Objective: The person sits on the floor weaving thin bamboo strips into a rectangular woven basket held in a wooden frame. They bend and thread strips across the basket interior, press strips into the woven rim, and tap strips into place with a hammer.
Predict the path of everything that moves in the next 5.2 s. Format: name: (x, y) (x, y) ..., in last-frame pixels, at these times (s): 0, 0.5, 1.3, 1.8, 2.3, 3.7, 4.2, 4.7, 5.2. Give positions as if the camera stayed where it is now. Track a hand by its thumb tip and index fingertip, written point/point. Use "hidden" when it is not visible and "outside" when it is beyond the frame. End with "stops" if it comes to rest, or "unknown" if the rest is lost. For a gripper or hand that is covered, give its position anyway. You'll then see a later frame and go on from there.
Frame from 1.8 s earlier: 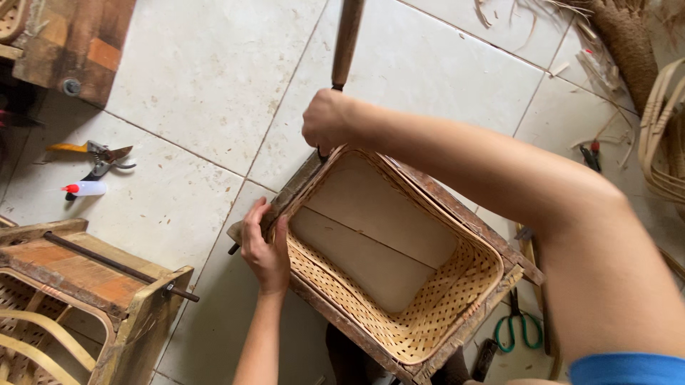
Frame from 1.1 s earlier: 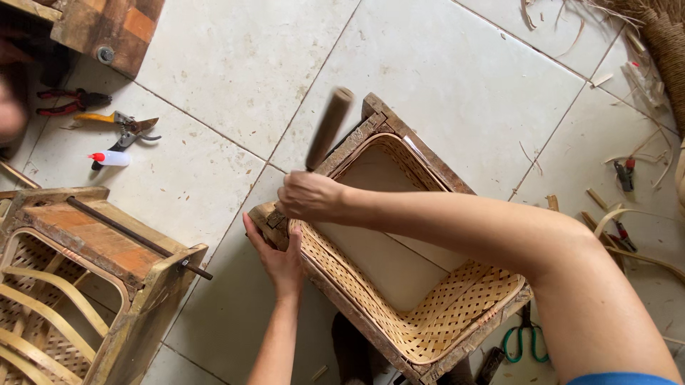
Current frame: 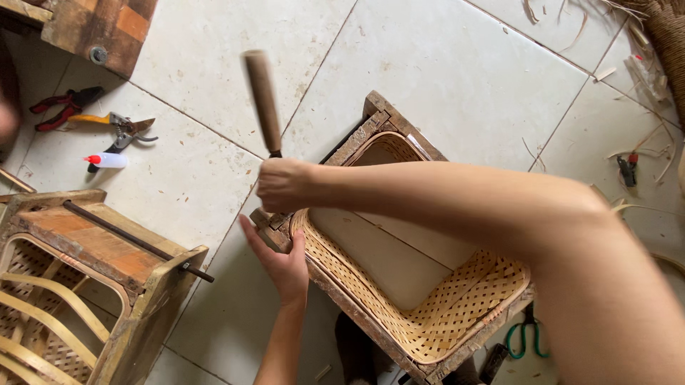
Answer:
wooden frame holding woven basket: (396, 246) (409, 247) (411, 246) (409, 246) (409, 246) (422, 305) stops
wooden-handled knife: (271, 139) (416, 81) (499, 114) (503, 149) (516, 129) outside stops
rectangular bamboo rim hoop: (643, 240) (643, 240) (643, 240) (643, 240) (643, 240) (674, 304) outside outside outside
left hand: (298, 229)/(237, 216) (318, 190)/(321, 182) (318, 185)/(319, 181) (319, 184)/(318, 179) (319, 186)/(318, 181) (402, 328)/(421, 324) (515, 371)/(564, 350) outside outside
right hand: (282, 199)/(295, 189) (366, 134)/(363, 132) (404, 116)/(415, 119) (429, 128)/(430, 128) (410, 133)/(428, 135) (631, 326)/(671, 347) outside outside outside

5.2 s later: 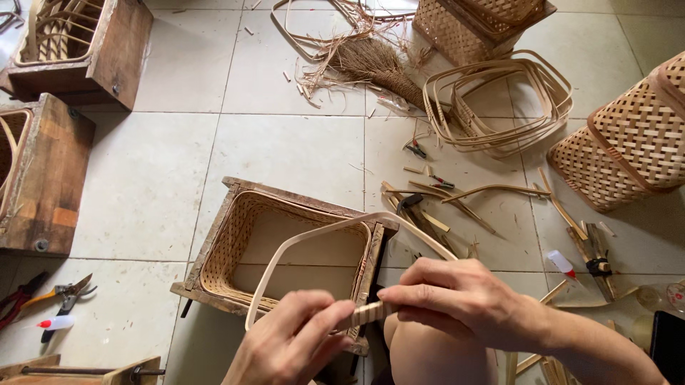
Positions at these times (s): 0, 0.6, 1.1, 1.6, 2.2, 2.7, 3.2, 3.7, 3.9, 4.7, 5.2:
wooden frame holding woven basket: (287, 262) (287, 262) (287, 262) (287, 262) (287, 262) (287, 262) (287, 262) (281, 264) (278, 251) (286, 224) (315, 233)
rectangular bamboo rim hoop: (353, 267) (339, 279) (337, 278) (329, 278) (302, 228) (281, 178) (213, 190) (203, 195) (207, 186) (358, 172) (361, 181)
left hand: (347, 339)/(346, 301) (343, 345)/(336, 314) (348, 345)/(336, 314) (294, 313)/(292, 287) (236, 255)/(223, 223) (171, 223)/(206, 223) (85, 274)/(142, 265) (80, 309)/(121, 295) (75, 307)/(123, 287) (298, 288)/(275, 244) (331, 301)/(327, 283)
right hand: (397, 319)/(378, 293) (395, 333)/(377, 315) (403, 334)/(374, 319) (471, 263)/(463, 231) (411, 245)/(399, 237) (383, 250)/(372, 226) (361, 276)/(359, 249) (352, 288)/(370, 257) (350, 252)/(370, 223) (354, 249)/(330, 232) (357, 257)/(334, 242)

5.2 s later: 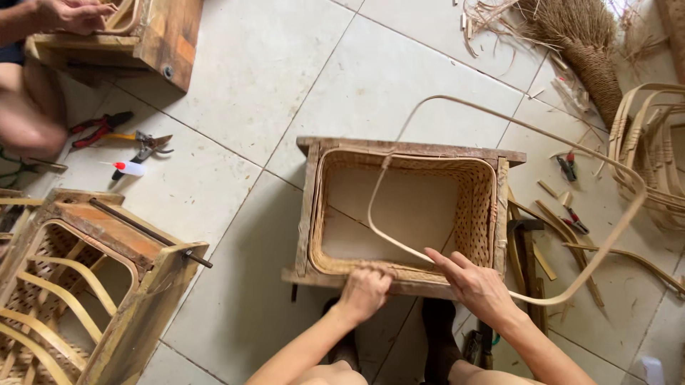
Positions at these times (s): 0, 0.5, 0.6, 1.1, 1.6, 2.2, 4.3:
wooden frame holding woven basket: (405, 216) (408, 223) (406, 222) (407, 222) (406, 222) (396, 225) (348, 217)
rectangular bamboo rim hoop: (505, 198) (427, 225) (427, 227) (414, 210) (411, 212) (399, 224) (344, 213)
left hand: (388, 293)/(393, 274) (342, 286)/(341, 267) (341, 287)/(339, 272) (342, 304)/(332, 274) (342, 305)/(330, 275) (331, 311)/(321, 287) (282, 299)/(278, 286)
right hand: (446, 273)/(429, 244) (409, 296)/(389, 277) (409, 298)/(387, 278) (394, 286)/(379, 272) (392, 287)/(376, 275) (391, 299)/(375, 279) outside

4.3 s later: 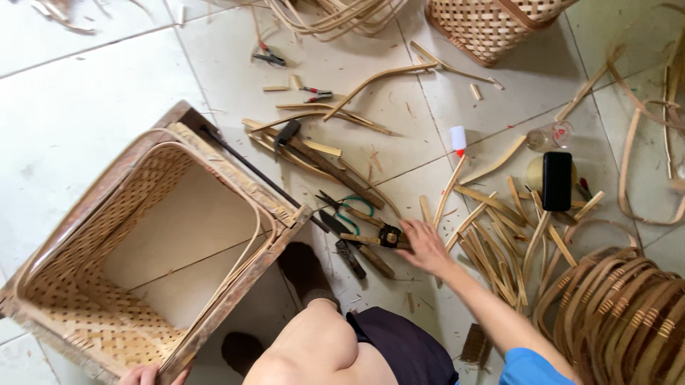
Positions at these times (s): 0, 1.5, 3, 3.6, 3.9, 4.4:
wooden frame holding woven basket: (155, 251) (170, 218) (175, 227) (173, 230) (170, 233) (166, 235)
rectangular bamboo rim hoop: (150, 251) (169, 210) (147, 224) (158, 221) (158, 223) (170, 229)
wooden clamp with black rubber band: (389, 235) (258, 244) (42, 368) stops
left hand: (175, 369)/(156, 368) (206, 321)/(173, 319) (210, 327)/(178, 327) (207, 330)/(178, 330) stops
right hand: (397, 251)/(397, 221) (225, 181)/(221, 212) (122, 126)/(116, 107) (177, 97)/(195, 99) (177, 102)/(189, 105) (228, 124)/(241, 120)

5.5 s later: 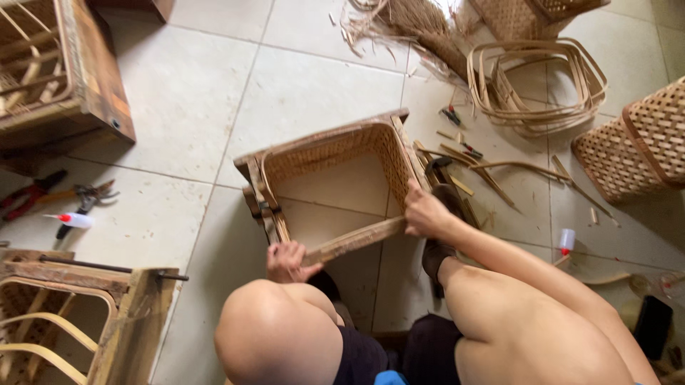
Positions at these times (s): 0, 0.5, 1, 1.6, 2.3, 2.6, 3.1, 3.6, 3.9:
rectangular bamboo rim hoop: (334, 187) (331, 197) (337, 201) (333, 202) (334, 206) (335, 204) (331, 198) (335, 206) (334, 206)
left hand: (315, 267)/(300, 253) (317, 276)/(306, 259) (245, 202)/(241, 198) (262, 197)/(246, 199) (259, 201)/(245, 203) (259, 191)/(245, 202) (327, 172)/(327, 149) (337, 174)/(332, 176) (340, 178)/(331, 179)
right hand: (411, 233)/(417, 207) (452, 216)/(444, 200) (323, 143)/(311, 140) (329, 176)/(328, 174) (327, 178)/(324, 178) (328, 175)/(323, 174) (355, 157)/(357, 152) (413, 166)/(410, 155) (406, 157)/(409, 159)

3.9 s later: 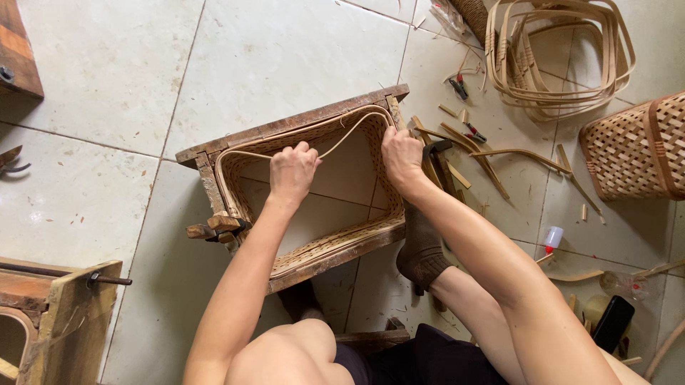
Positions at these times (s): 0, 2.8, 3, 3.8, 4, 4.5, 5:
wooden frame holding woven basket: (305, 190) (305, 190) (305, 190) (323, 177) (321, 190) (312, 197) (313, 195)
rectangular bamboo rim hoop: (310, 192) hidden (279, 155) (329, 179) (323, 192) (307, 205) (309, 203)

